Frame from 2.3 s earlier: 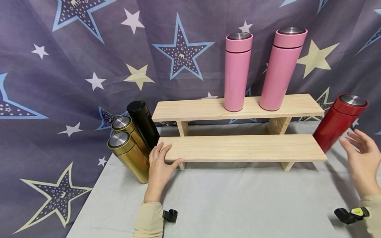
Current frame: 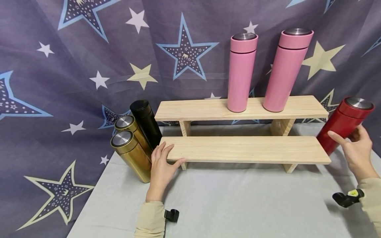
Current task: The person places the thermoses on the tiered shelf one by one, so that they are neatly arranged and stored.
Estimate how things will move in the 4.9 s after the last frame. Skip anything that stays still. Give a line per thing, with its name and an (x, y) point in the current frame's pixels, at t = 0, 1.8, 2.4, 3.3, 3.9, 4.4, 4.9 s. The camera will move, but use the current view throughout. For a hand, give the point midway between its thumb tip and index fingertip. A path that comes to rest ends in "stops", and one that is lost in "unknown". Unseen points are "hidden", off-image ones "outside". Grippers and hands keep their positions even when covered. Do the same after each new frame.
red thermos: (343, 125) (364, 124) (364, 124) (357, 123) hidden hidden (327, 122)
right hand: (332, 125) (363, 124) (366, 121) (358, 120) unknown

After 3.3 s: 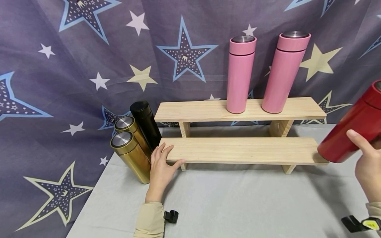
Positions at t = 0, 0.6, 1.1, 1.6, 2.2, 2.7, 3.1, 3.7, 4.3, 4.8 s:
red thermos: (354, 124) hidden hidden (324, 123) (303, 123) (289, 121) (279, 119) (260, 117) (240, 112) (228, 108)

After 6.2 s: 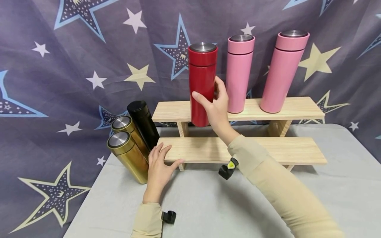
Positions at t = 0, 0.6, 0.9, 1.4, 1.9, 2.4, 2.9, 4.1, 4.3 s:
red thermos: (202, 85) (202, 79) (199, 78) (196, 76) stops
right hand: (198, 83) (197, 78) (195, 76) (192, 75) (190, 75) (190, 76) (191, 76) (210, 113) (213, 119)

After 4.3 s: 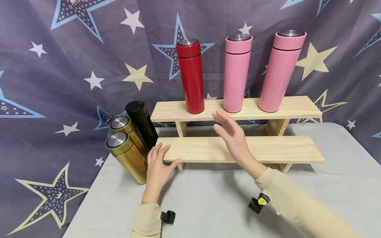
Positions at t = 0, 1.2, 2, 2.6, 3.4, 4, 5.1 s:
right hand: (212, 118) (263, 132) (295, 132) (310, 134) (306, 142) stops

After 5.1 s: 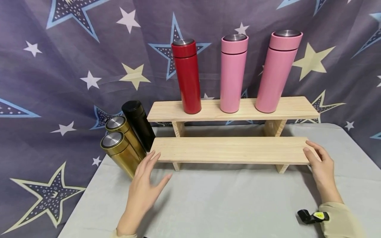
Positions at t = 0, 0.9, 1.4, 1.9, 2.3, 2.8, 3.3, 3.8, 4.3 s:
gold thermos: (124, 157) (124, 157) (124, 157) (126, 157) (125, 157) (125, 157) (124, 156) (118, 157) (113, 158)
left hand: (162, 164) (122, 173) (119, 165) (122, 161) (124, 159) (125, 158) (124, 157) (120, 159) (117, 162)

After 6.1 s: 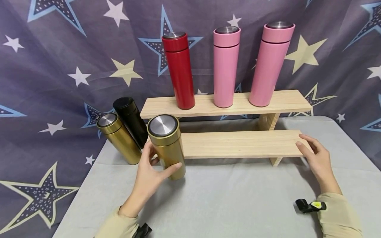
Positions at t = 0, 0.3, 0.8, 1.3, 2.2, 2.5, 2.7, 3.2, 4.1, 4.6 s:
gold thermos: (168, 148) (179, 144) (193, 138) (204, 131) (230, 124) (242, 121) (247, 120) (264, 114) (278, 116) (276, 115)
left hand: (168, 152) (177, 148) (191, 142) (202, 134) (227, 128) (237, 124) (243, 122) (258, 118) (270, 120) (268, 119)

